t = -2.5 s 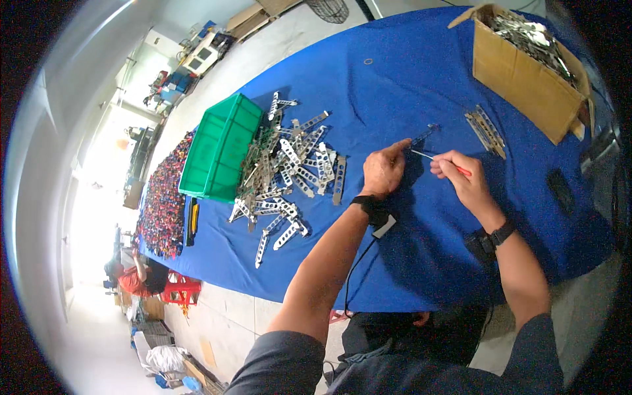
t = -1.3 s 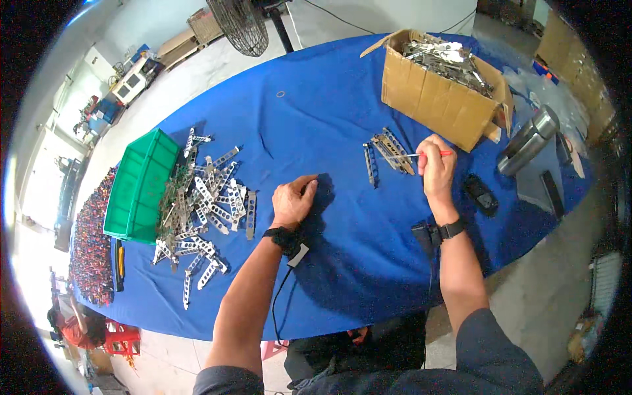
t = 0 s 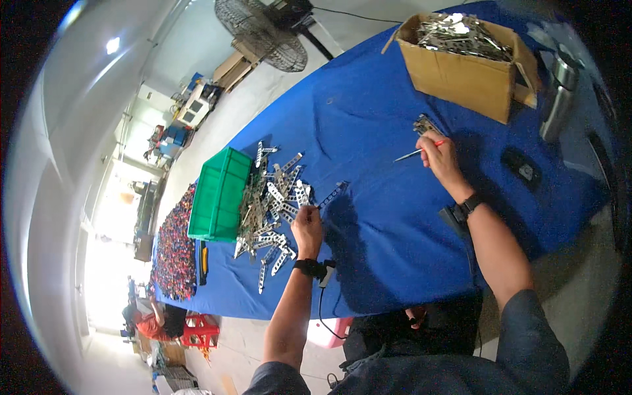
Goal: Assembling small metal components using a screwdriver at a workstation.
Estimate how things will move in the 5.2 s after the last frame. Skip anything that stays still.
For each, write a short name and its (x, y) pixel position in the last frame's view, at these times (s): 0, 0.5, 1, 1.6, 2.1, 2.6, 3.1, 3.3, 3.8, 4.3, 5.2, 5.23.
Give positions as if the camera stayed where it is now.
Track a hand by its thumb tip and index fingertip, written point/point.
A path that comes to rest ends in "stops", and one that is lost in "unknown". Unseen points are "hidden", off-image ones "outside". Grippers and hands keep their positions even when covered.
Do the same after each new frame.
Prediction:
thin metal tool with red handle: (420, 151) (416, 152) (407, 154) stops
perforated metal strip: (331, 197) (364, 159) (371, 159) stops
left hand: (317, 208)/(316, 210) (348, 171)/(348, 165) (356, 172)/(359, 164) stops
right hand: (422, 139)/(419, 149) (417, 142)/(412, 153) (409, 149)/(404, 153) stops

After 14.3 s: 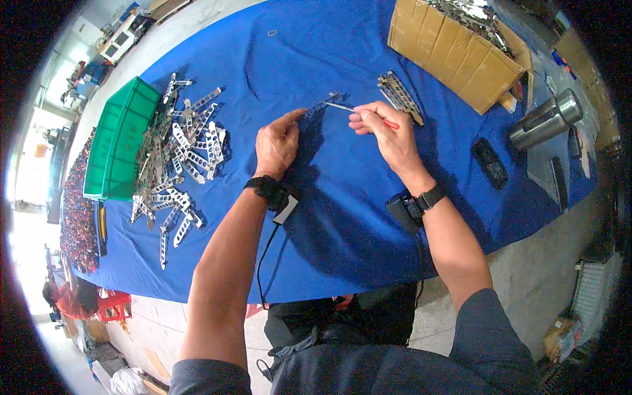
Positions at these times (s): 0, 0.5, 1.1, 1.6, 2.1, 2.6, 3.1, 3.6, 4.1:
right hand: (365, 110)/(355, 114) (364, 111)/(355, 115) (357, 114)/(347, 118) (361, 113)/(350, 117) (355, 117)/(346, 121) (359, 115)/(350, 119) (356, 117)/(348, 122) (360, 114)/(350, 119) (353, 117)/(346, 124)

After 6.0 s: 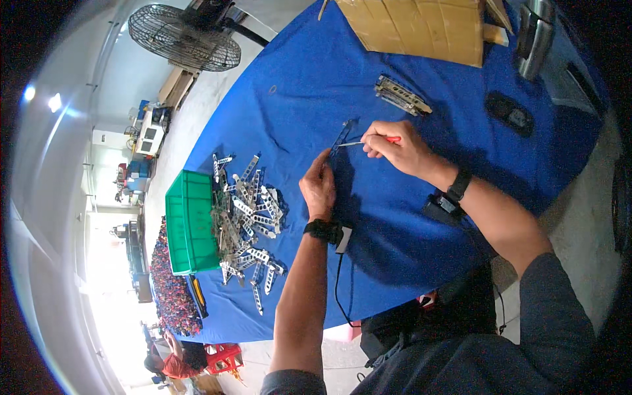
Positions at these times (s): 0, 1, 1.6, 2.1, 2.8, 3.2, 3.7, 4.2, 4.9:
thin metal tool with red handle: (369, 141) (367, 147) (368, 147) (367, 144) (368, 145) (367, 146) (365, 148) (366, 144) (364, 154)
right hand: (367, 137)/(365, 145) (365, 146)/(366, 149) (365, 147)/(364, 152) (365, 145)/(364, 150) (365, 147)/(364, 150) (365, 145)/(363, 150) (365, 147)/(363, 151) (365, 145)/(365, 150) (360, 157)/(361, 158)

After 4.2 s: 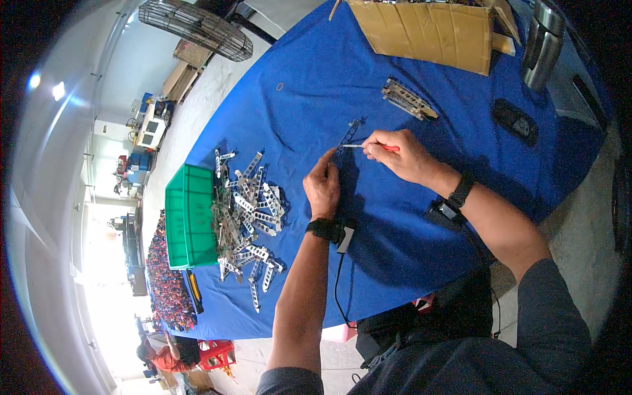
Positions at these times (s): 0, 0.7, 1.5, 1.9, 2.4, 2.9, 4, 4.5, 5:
thin metal tool with red handle: (370, 146) (368, 156) (370, 152) (372, 153) (371, 151) (369, 157) (414, 107) (410, 99) (397, 117)
perforated metal strip: (347, 137) (346, 138) (347, 138) (350, 137) (348, 136) (346, 138) (380, 124) (394, 100) hidden
left hand: (332, 163)/(332, 153) (332, 162)/(333, 147) (334, 162)/(335, 147) (337, 159)/(338, 145) (334, 162)/(334, 149) (332, 162)/(332, 150) (339, 160)/(336, 154) (338, 161)/(334, 157) (274, 183)/(269, 184)
right hand: (369, 147)/(368, 151) (364, 158)/(364, 160) (369, 153)/(366, 158) (370, 151)/(368, 156) (368, 153)/(366, 156) (366, 156)/(366, 158) (412, 92)/(411, 106) (411, 87)/(411, 98) (397, 107)/(398, 117)

